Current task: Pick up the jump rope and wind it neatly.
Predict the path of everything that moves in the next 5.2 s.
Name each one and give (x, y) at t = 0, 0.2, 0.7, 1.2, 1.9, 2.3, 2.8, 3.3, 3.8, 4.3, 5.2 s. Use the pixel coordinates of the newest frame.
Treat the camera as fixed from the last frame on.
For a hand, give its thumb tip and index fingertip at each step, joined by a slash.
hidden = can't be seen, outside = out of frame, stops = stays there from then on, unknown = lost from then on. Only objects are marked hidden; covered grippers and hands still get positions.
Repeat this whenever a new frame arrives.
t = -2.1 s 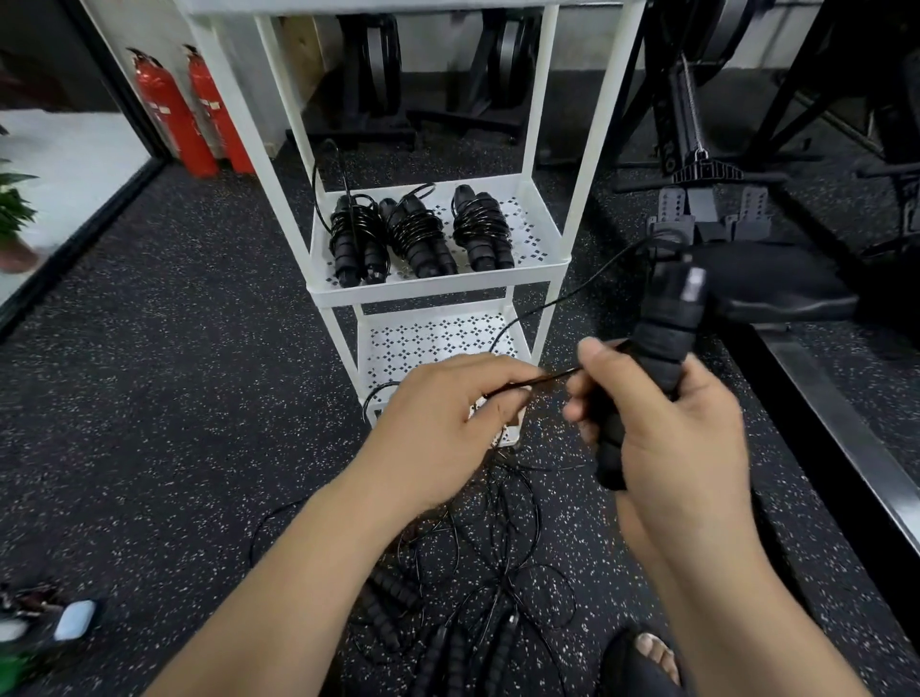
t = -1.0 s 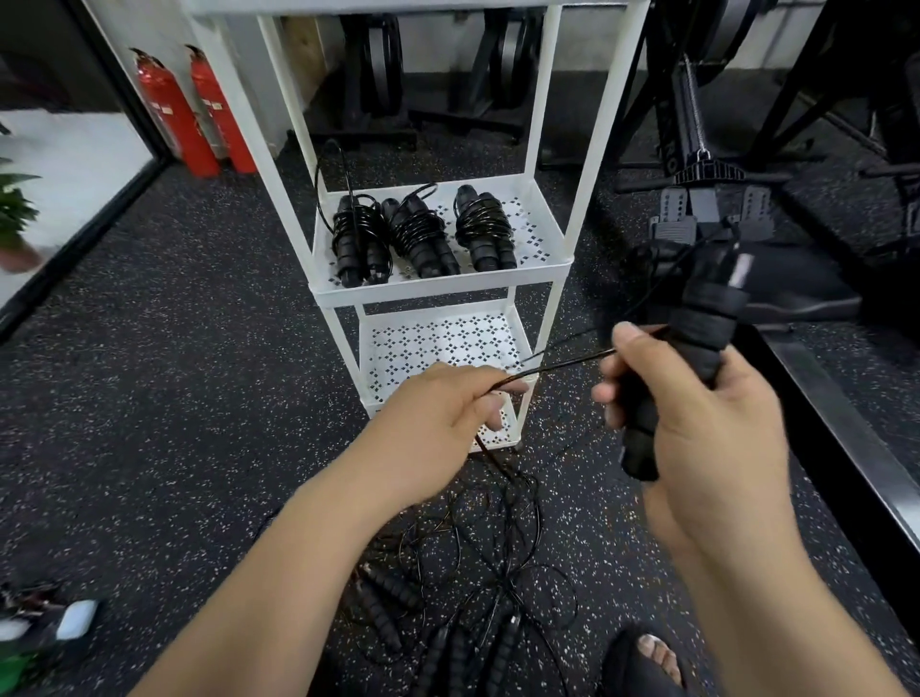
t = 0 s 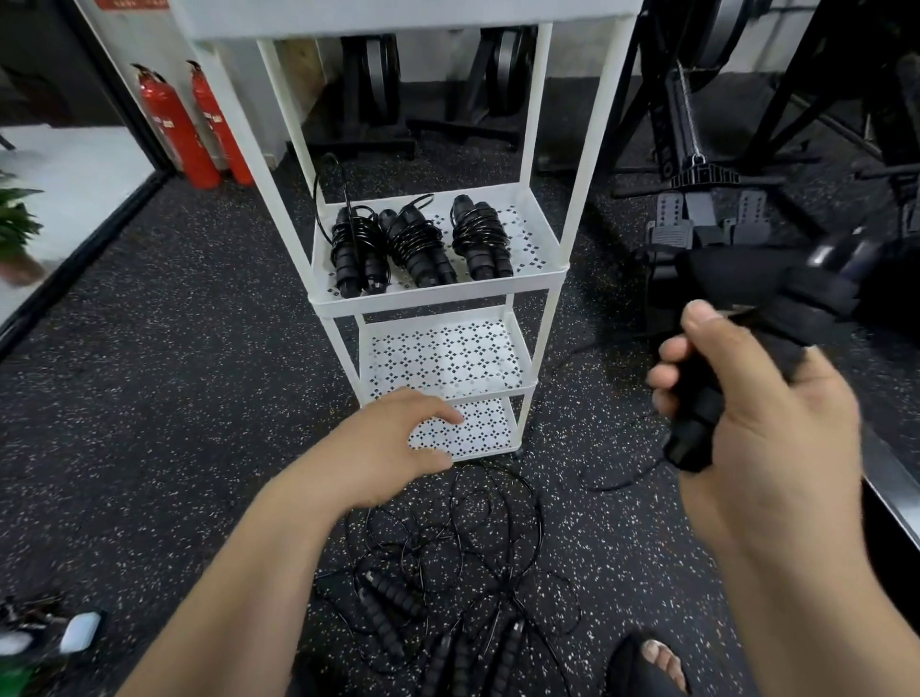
black jump rope with foam handles: (769, 345) (695, 362) (712, 371) (632, 387) (589, 419) (608, 411) (654, 397) (584, 415) (649, 395) (655, 382) (697, 379)
left hand: (451, 456)/(473, 422) (513, 416)/(559, 380) (532, 370)/(551, 386) (507, 342)/(531, 382) (537, 378)/(548, 414) (559, 398)/(553, 442) (507, 410)/(522, 438) (533, 422)/(525, 456) (525, 410)/(540, 439) (530, 419)/(542, 449) (535, 460)/(544, 492)
right hand: (692, 315)/(700, 317) (625, 338)/(634, 347) (654, 330)/(659, 336) (565, 366)/(573, 364) (536, 392)/(534, 400) (549, 394)/(557, 402) (600, 365)/(596, 362) (525, 404)/(544, 409) (595, 360)/(585, 355) (592, 363)/(606, 360) (640, 343)/(652, 342)

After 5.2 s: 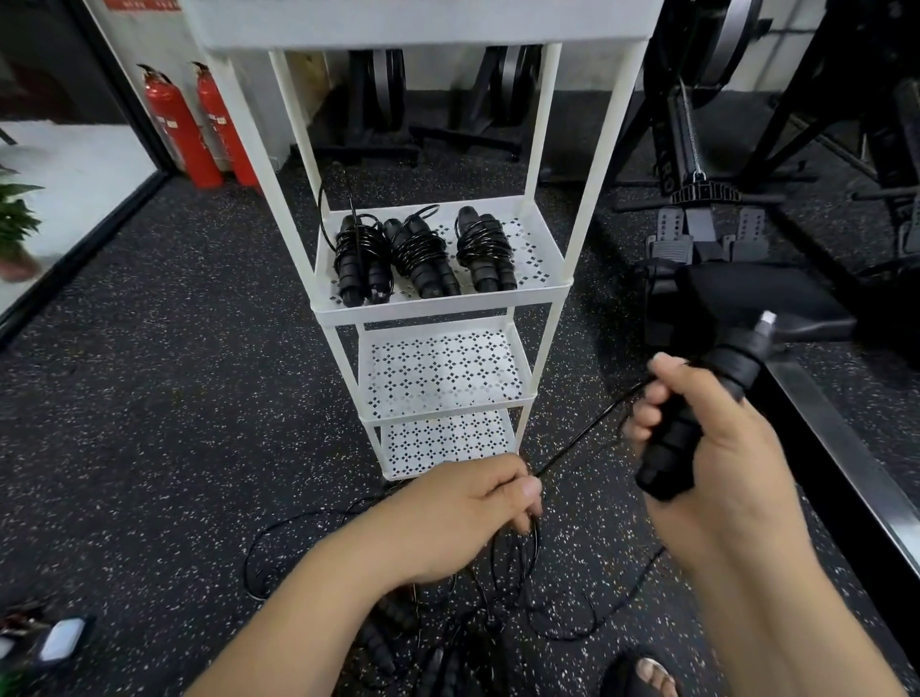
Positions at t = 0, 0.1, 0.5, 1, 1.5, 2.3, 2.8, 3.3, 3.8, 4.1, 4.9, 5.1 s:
black jump rope with foam handles: (704, 402) (710, 406) (598, 433) (686, 410) (611, 433) (691, 419) (634, 418) (651, 424) (648, 411) (666, 415) (667, 408) (587, 428)
left hand: (538, 479)/(546, 511) (536, 468)/(547, 501) (534, 423)/(533, 469) (558, 515)/(536, 533) (547, 451)/(538, 496) (536, 487)/(540, 518) (549, 453)/(534, 484) (537, 473)/(521, 507) (528, 470)/(520, 496) (530, 462)/(517, 496) (524, 463)/(516, 491) (515, 459)/(532, 474)
right hand: (647, 363)/(659, 363) (659, 358)/(657, 353) (540, 415)/(553, 424) (632, 367)/(650, 374) (554, 414)/(559, 411) (639, 370)/(647, 377) (575, 398)/(597, 406) (598, 385)/(604, 385) (589, 392)/(604, 394) (612, 382)/(619, 379) (612, 377)/(621, 387) (536, 419)/(543, 421)

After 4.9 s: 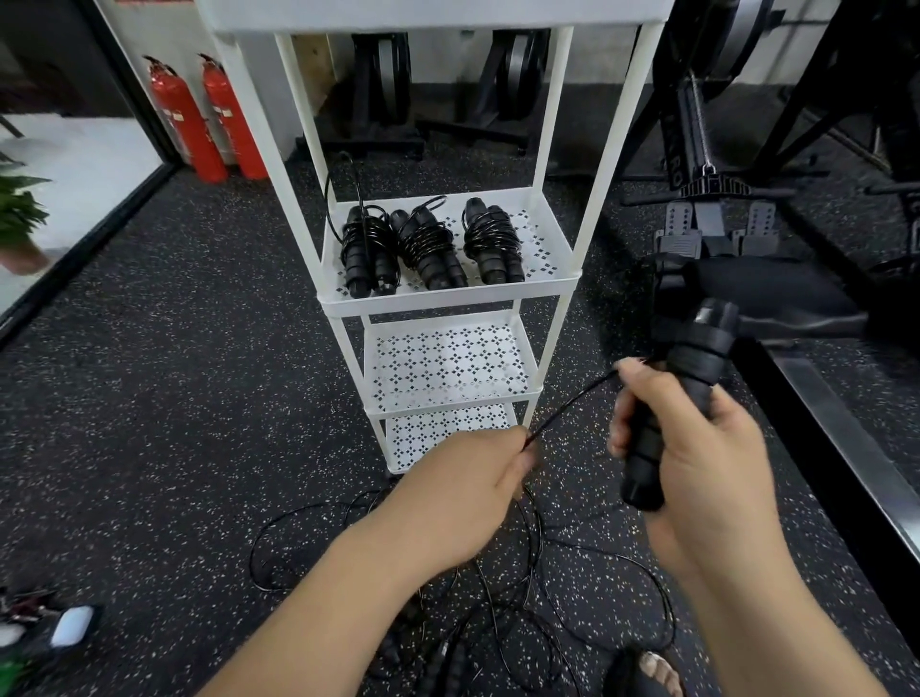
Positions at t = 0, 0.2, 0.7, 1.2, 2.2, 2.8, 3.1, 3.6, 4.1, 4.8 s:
black jump rope with foam handles: (678, 400) (597, 420) (695, 390) (604, 422) (604, 422) (682, 406) (562, 453) (531, 434) (524, 417) (541, 356)
left hand: (532, 455)/(524, 483) (523, 451)/(540, 466) (550, 475)/(539, 492) (528, 449)/(547, 472) (539, 441)/(554, 461) (564, 452)/(538, 417) (547, 404)/(529, 405) (508, 376)/(507, 386) (500, 347)/(475, 333) (500, 367)/(530, 392)
right hand: (623, 368)/(632, 378) (545, 410)/(552, 413) (636, 361)/(650, 366) (549, 415)/(564, 425) (548, 416)/(558, 419) (635, 365)/(649, 373) (583, 375)/(556, 410) (550, 396)/(535, 396) (485, 488)/(501, 403) (518, 482)/(507, 393)

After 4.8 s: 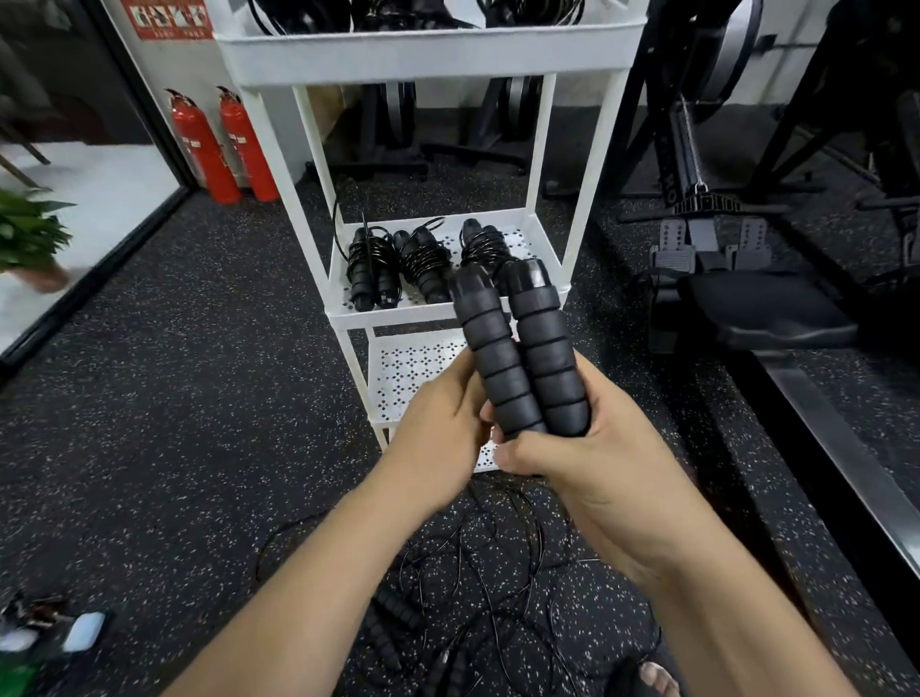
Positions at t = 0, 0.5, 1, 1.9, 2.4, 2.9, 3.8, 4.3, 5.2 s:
black jump rope with foam handles: (523, 359) (506, 392) (506, 399) (541, 374) (544, 463) (512, 437) (498, 468) (519, 405) (491, 485)
left hand: (489, 371)/(515, 393) (431, 298)/(455, 313) (465, 329)/(470, 346) (492, 461)/(504, 475) (533, 474)/(501, 477) (474, 420)/(483, 434) (505, 416)/(471, 425) (460, 405)/(470, 421) (486, 420)/(465, 422)
right hand: (500, 468)/(491, 391) (490, 504)/(480, 421) (474, 438)/(472, 391) (507, 438)/(509, 374) (587, 537)/(562, 481) (526, 532)/(511, 449) (521, 536)/(517, 477) (518, 506)/(507, 423) (517, 554)/(516, 485)

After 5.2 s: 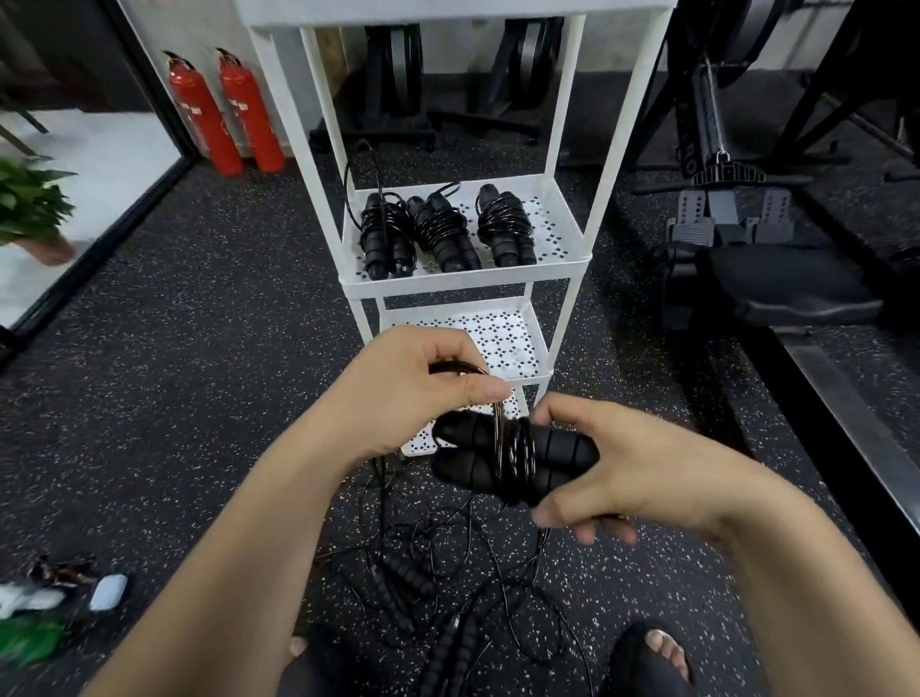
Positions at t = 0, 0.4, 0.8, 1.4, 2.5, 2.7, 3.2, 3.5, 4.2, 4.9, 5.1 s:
black jump rope with foam handles: (515, 454) (518, 397) (561, 338) (554, 370) (549, 333) (587, 323) (529, 395) (511, 424) (575, 324) (513, 415) (511, 405)
left hand: (511, 388)/(488, 391) (455, 358)/(471, 364) (519, 362)/(508, 407) (554, 428)/(545, 455) (527, 381)/(525, 412) (533, 405)/(527, 431) (476, 368)/(468, 370) (470, 371)/(466, 359) (533, 378)/(539, 401) (469, 358)/(470, 344) (463, 339)/(468, 347)
right hand: (541, 522)/(539, 455) (547, 482)/(543, 412) (540, 396)/(566, 354) (563, 445)/(573, 365) (577, 376)/(590, 339) (598, 355)/(623, 325) (556, 417)/(556, 375) (562, 447)/(538, 402) (599, 358)/(616, 316) (565, 438)/(545, 394) (574, 432)/(547, 380)

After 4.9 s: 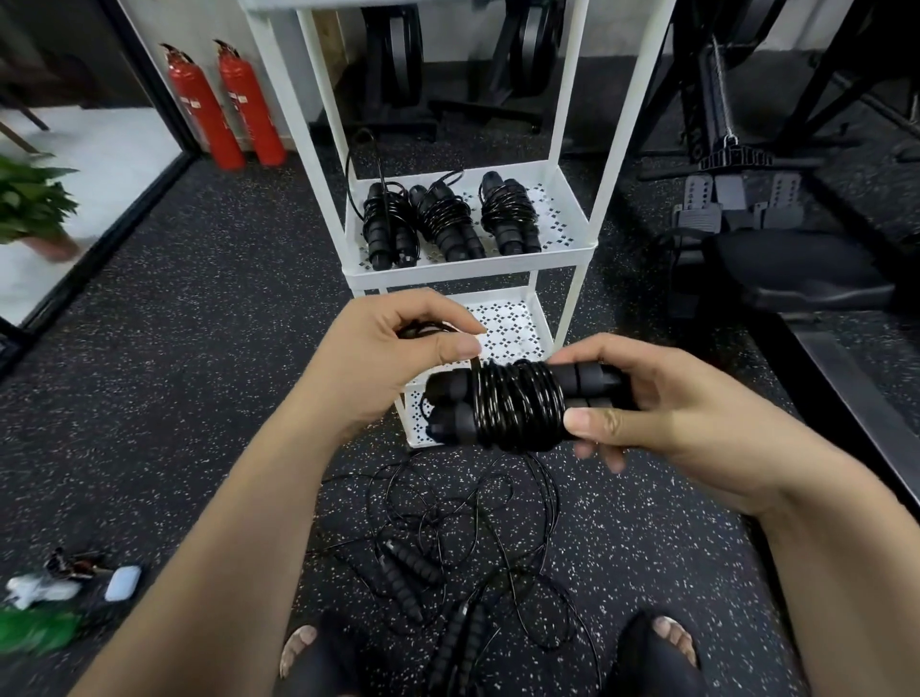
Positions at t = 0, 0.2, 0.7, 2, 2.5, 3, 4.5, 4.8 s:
black jump rope with foam handles: (520, 404) (518, 393) (559, 313) (519, 389) (527, 355) (524, 307) (565, 224) (565, 228)
left hand: (475, 347)/(476, 332) (469, 328)/(474, 335) (503, 340)/(515, 370) (479, 344)/(463, 333) (445, 276)/(480, 318) (483, 276)/(489, 270) (556, 157)/(548, 181) (587, 191)/(548, 199)
right hand: (573, 425)/(553, 382) (583, 419)/(554, 367) (600, 351)/(606, 303) (571, 416)/(552, 363) (595, 380)/(564, 379) (578, 315)/(517, 358) (582, 330)/(559, 333) (580, 328)/(556, 332)

